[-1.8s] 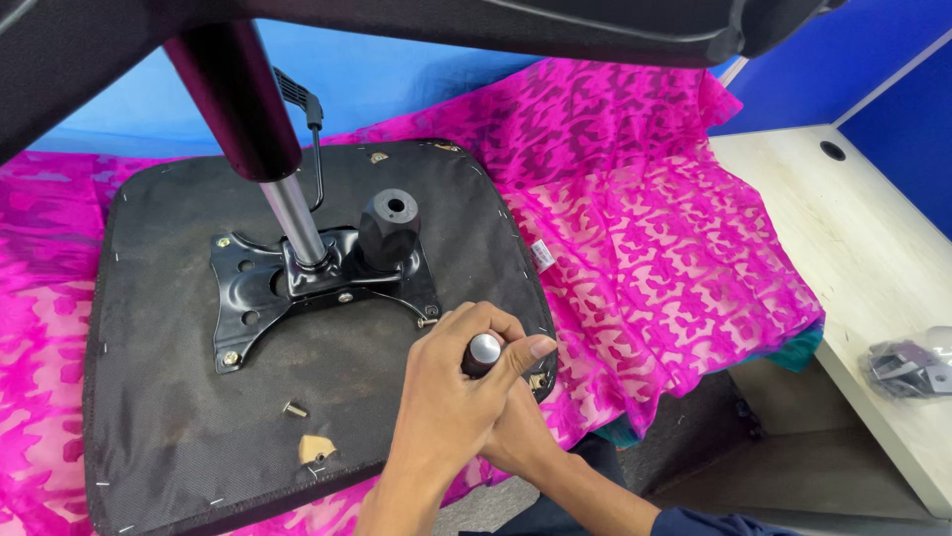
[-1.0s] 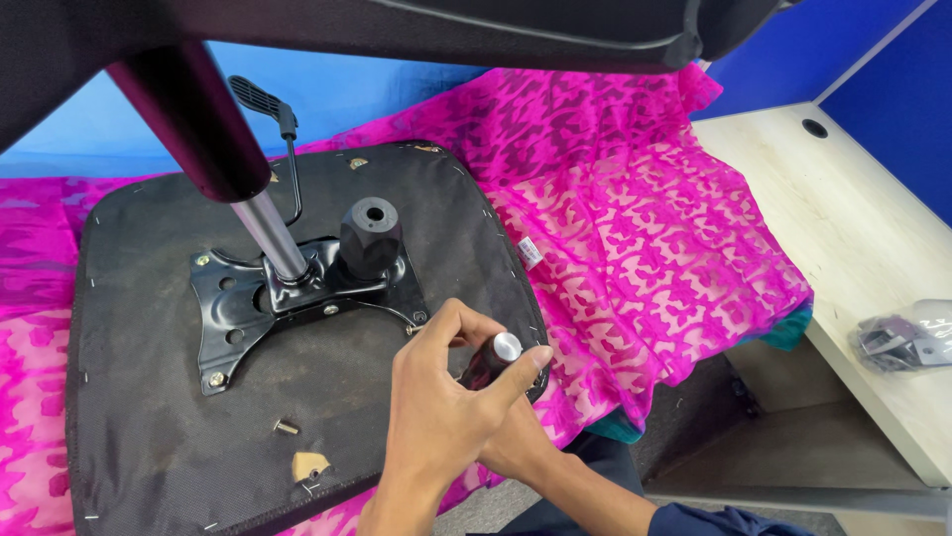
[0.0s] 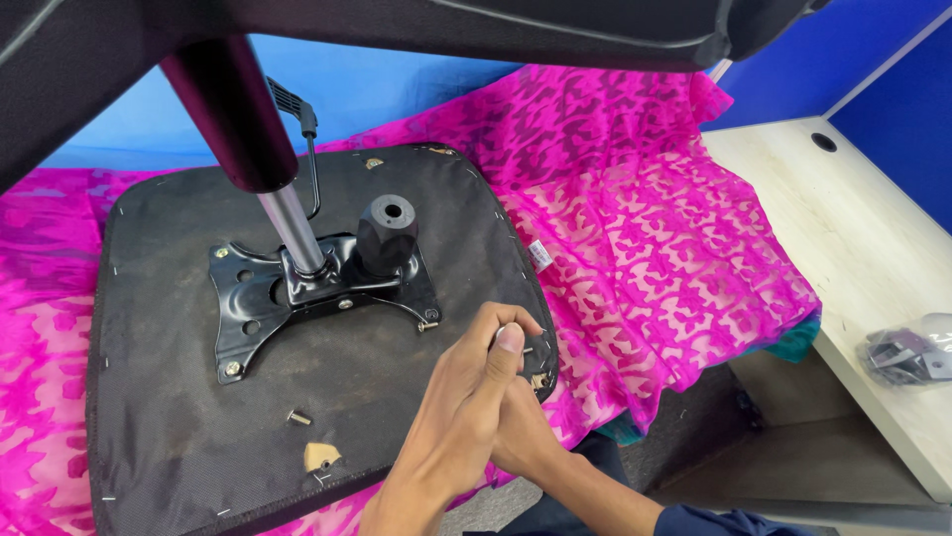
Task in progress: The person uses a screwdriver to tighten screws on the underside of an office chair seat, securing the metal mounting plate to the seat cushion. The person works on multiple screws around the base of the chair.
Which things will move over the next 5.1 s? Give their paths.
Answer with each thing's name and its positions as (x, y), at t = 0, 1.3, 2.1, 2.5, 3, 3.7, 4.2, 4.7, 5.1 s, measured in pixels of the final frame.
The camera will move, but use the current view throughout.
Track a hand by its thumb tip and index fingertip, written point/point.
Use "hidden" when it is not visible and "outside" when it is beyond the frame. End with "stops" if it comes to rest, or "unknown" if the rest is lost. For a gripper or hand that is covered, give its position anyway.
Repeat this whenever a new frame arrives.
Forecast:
screwdriver with dark red handle and silver cap: (500, 345) (493, 368) (486, 343) (455, 357) (470, 345) (467, 352) (517, 353) (487, 350) (472, 355)
left hand: (512, 326)/(529, 339) (556, 336)/(507, 358) (517, 333)/(509, 319) (500, 330)/(458, 333) (476, 319)/(496, 333) (507, 331)/(480, 314) (569, 354)/(541, 363) (545, 358)/(489, 337) (543, 351)/(490, 344)
right hand: (455, 410)/(463, 398) (448, 412)/(459, 387) (448, 406)/(457, 391) (452, 415)/(459, 400) (460, 420)/(467, 409) (454, 413)/(455, 390) (458, 409)/(463, 376) (448, 412)/(452, 373) (458, 417)/(461, 400)

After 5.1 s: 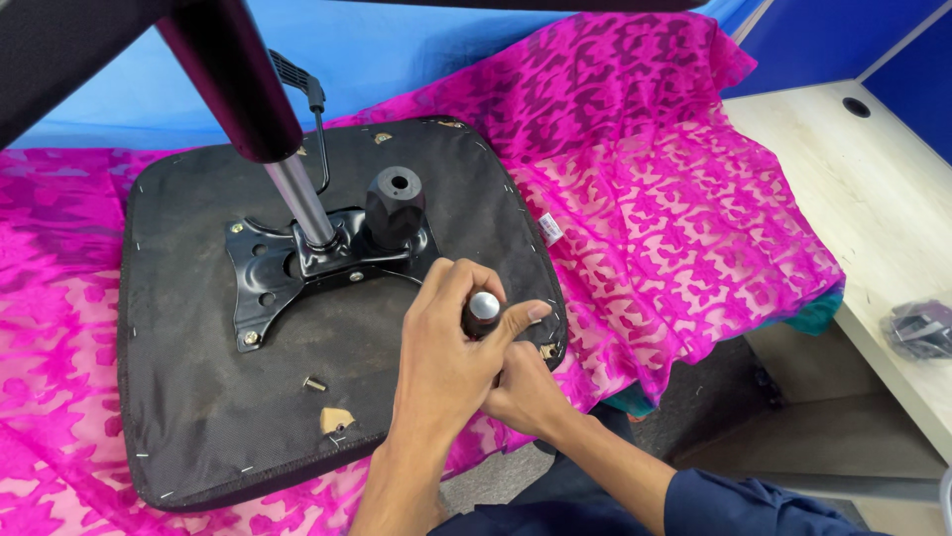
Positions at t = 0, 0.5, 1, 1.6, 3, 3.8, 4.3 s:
screwdriver with dark red handle and silver cap: (479, 317) (447, 309) (403, 342) (316, 363) (161, 303) (155, 278) (175, 288)
left hand: (547, 308)/(494, 302) (474, 302)/(474, 297) (451, 330)/(426, 308) (317, 329)/(309, 297) (132, 259)/(130, 238) (200, 235)/(170, 227) (150, 242)/(171, 238)

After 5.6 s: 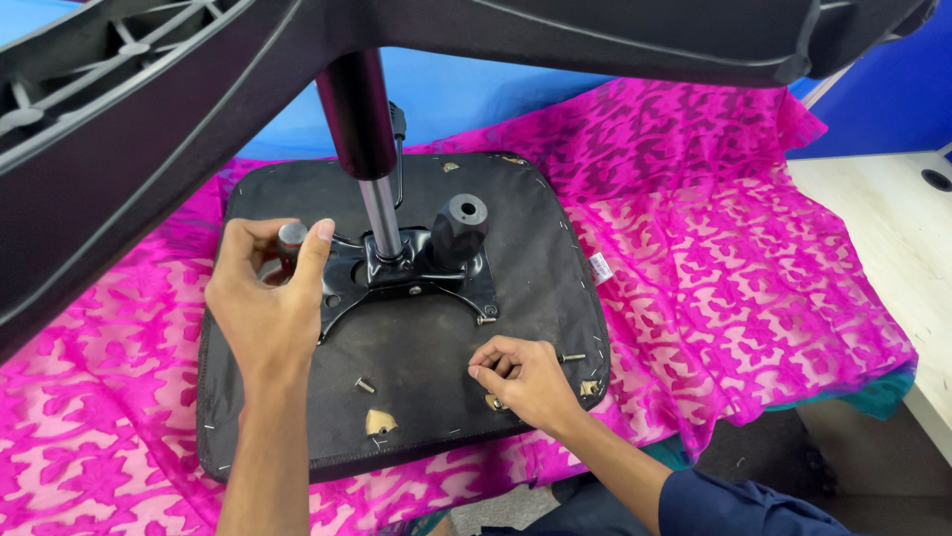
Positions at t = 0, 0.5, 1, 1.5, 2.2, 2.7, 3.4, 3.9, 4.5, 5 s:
screwdriver with dark red handle and silver cap: (293, 250) (282, 264) (304, 266) (272, 250) (293, 261) (250, 285) (277, 276) (275, 281) (282, 284) (248, 269)
left hand: (322, 228)/(297, 239) (326, 215)/(326, 233) (283, 218)/(305, 220) (299, 218)/(276, 229) (272, 214)/(299, 220) (285, 239)/(268, 271) (281, 238)/(311, 235) (312, 242)/(280, 264) (316, 240)/(315, 255) (268, 234)/(260, 246)

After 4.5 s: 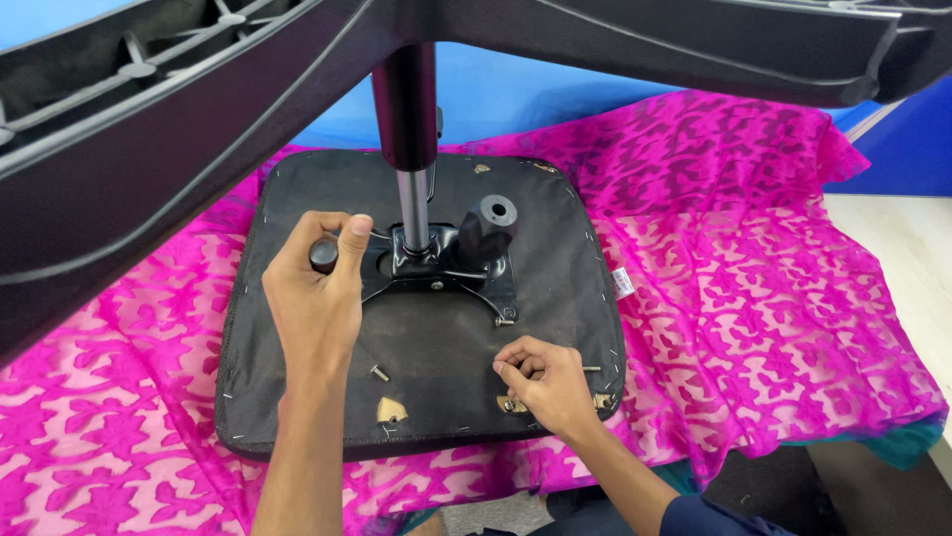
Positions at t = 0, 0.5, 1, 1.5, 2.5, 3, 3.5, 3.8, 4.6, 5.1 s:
screwdriver with dark red handle and silver cap: (324, 258) (296, 239) (292, 255) (311, 259) (289, 249) (305, 237) (291, 241) (283, 242) (330, 208) (340, 235)
left hand: (362, 218)/(358, 234) (319, 207)/(309, 218) (328, 203)/(329, 230) (296, 200)/(319, 204) (333, 212)/(329, 231) (336, 211)/(306, 229) (335, 204)/(335, 224) (298, 199)/(319, 232) (350, 187)/(364, 175) (389, 213)/(345, 232)

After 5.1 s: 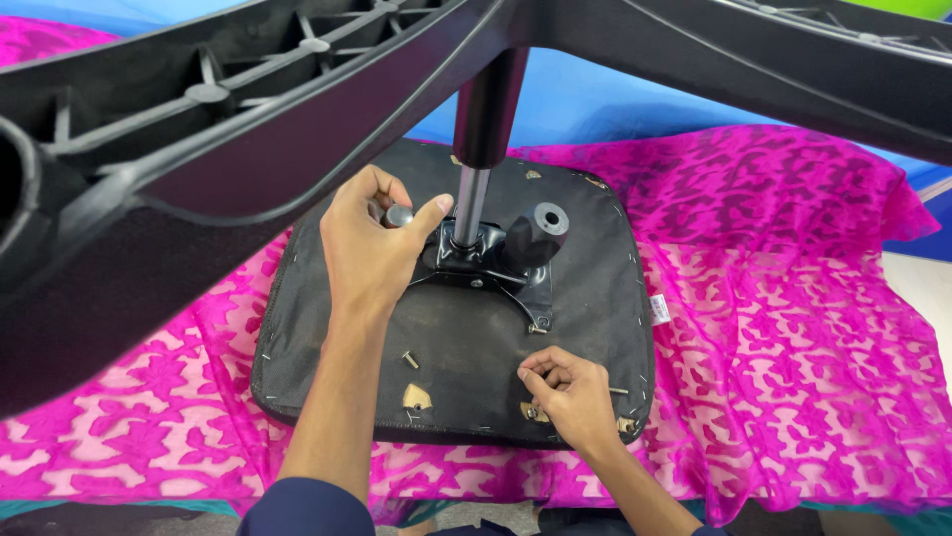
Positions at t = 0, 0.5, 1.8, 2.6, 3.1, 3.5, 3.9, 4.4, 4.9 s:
screwdriver with dark red handle and silver cap: (394, 217) (385, 222) (396, 230) (366, 207) (347, 221) (331, 224) (362, 230) (356, 231) (345, 230)
left hand: (443, 204)/(399, 215) (437, 193)/(426, 213) (442, 209)/(405, 215) (376, 176)/(395, 192) (385, 186)/(350, 218) (377, 183)/(373, 212) (397, 189)/(392, 236) (345, 177)/(359, 187) (387, 206)/(341, 215)

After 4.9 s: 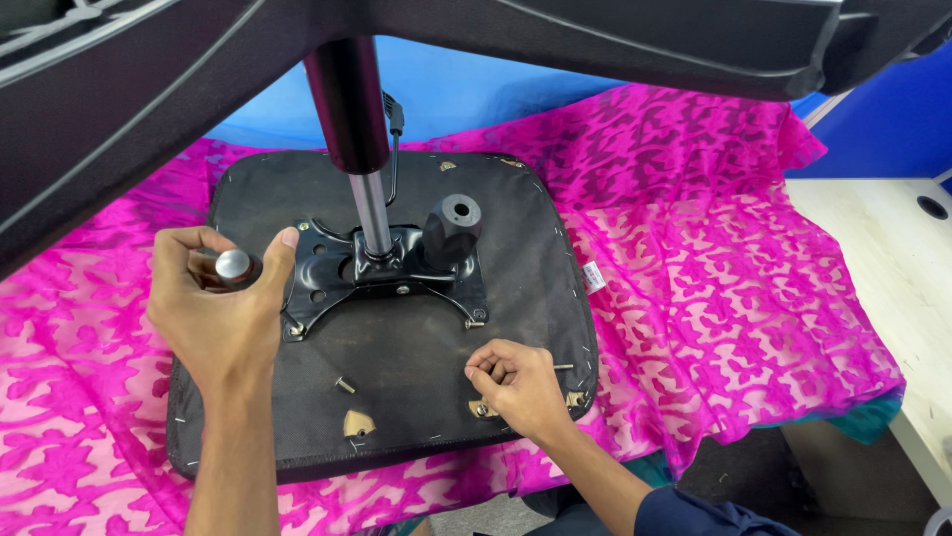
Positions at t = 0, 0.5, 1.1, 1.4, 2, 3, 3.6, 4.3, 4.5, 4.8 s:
screwdriver with dark red handle and silver cap: (242, 271) (231, 272) (259, 263) (269, 258) (288, 246) (319, 247) (350, 250) (317, 278) (313, 265) (261, 288)
left hand: (285, 234)/(234, 256) (275, 227)/(265, 232) (206, 222)/(269, 221) (241, 214)/(281, 236) (306, 223)/(304, 243) (332, 221)/(352, 242) (354, 233)/(374, 239) (360, 258)/(327, 264) (352, 248)/(319, 247) (293, 244)/(288, 242)

